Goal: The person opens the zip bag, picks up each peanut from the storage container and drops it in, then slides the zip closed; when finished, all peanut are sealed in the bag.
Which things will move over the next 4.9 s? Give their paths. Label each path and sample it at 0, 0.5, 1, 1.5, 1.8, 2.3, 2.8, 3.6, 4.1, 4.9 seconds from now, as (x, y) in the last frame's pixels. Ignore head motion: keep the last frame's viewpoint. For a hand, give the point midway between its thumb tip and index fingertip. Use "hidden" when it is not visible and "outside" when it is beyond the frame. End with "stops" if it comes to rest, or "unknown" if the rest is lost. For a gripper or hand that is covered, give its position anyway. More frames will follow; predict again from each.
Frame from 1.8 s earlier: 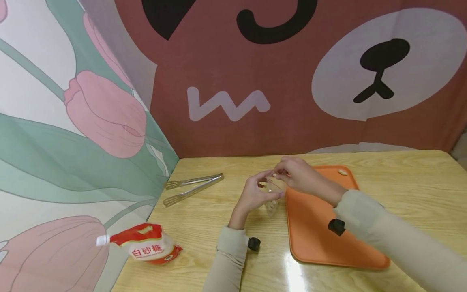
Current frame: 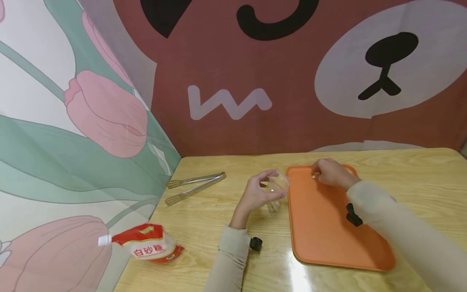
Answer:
peanut: (314, 176) (313, 175) (306, 169) (279, 171) (275, 174) hidden hidden hidden hidden hidden
peanut: (346, 171) (346, 171) (346, 171) (346, 171) (346, 171) (346, 171) hidden hidden (344, 171) (311, 167)
right hand: (316, 176) (316, 178) (309, 171) (284, 173) (278, 177) (277, 179) (301, 168) (344, 172) (345, 174) (312, 170)

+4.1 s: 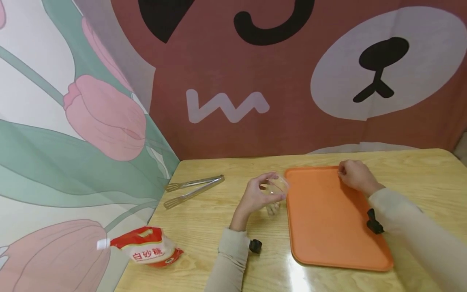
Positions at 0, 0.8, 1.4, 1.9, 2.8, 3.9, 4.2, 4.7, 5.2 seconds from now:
clear zip bag: (275, 195) (275, 195) (274, 196) (273, 196) (275, 189) (290, 189) (290, 190) (293, 191) (297, 197)
peanut: (341, 172) (308, 169) (278, 178) hidden hidden hidden hidden hidden hidden
left hand: (284, 184) (283, 184) (283, 184) (284, 184) (279, 177) (276, 172) (280, 177) (282, 177) (288, 181)
right hand: (342, 175) (309, 171) (280, 180) (274, 181) (287, 186) (308, 170) (291, 175) (289, 179) (289, 182)

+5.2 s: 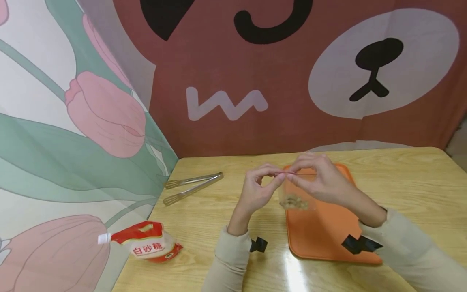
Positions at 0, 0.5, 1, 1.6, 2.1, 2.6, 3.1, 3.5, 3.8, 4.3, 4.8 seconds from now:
right hand: (288, 178) (292, 177) (296, 177) (300, 176) (301, 176) (307, 175) (317, 174) (311, 175) (294, 179) (310, 181) (317, 183)

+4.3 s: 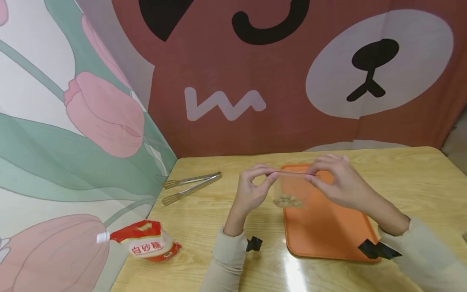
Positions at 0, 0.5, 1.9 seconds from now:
clear zip bag: (291, 191) (293, 192) (257, 206)
left hand: (281, 175) (279, 178) (248, 189)
right hand: (307, 180) (313, 182) (276, 188)

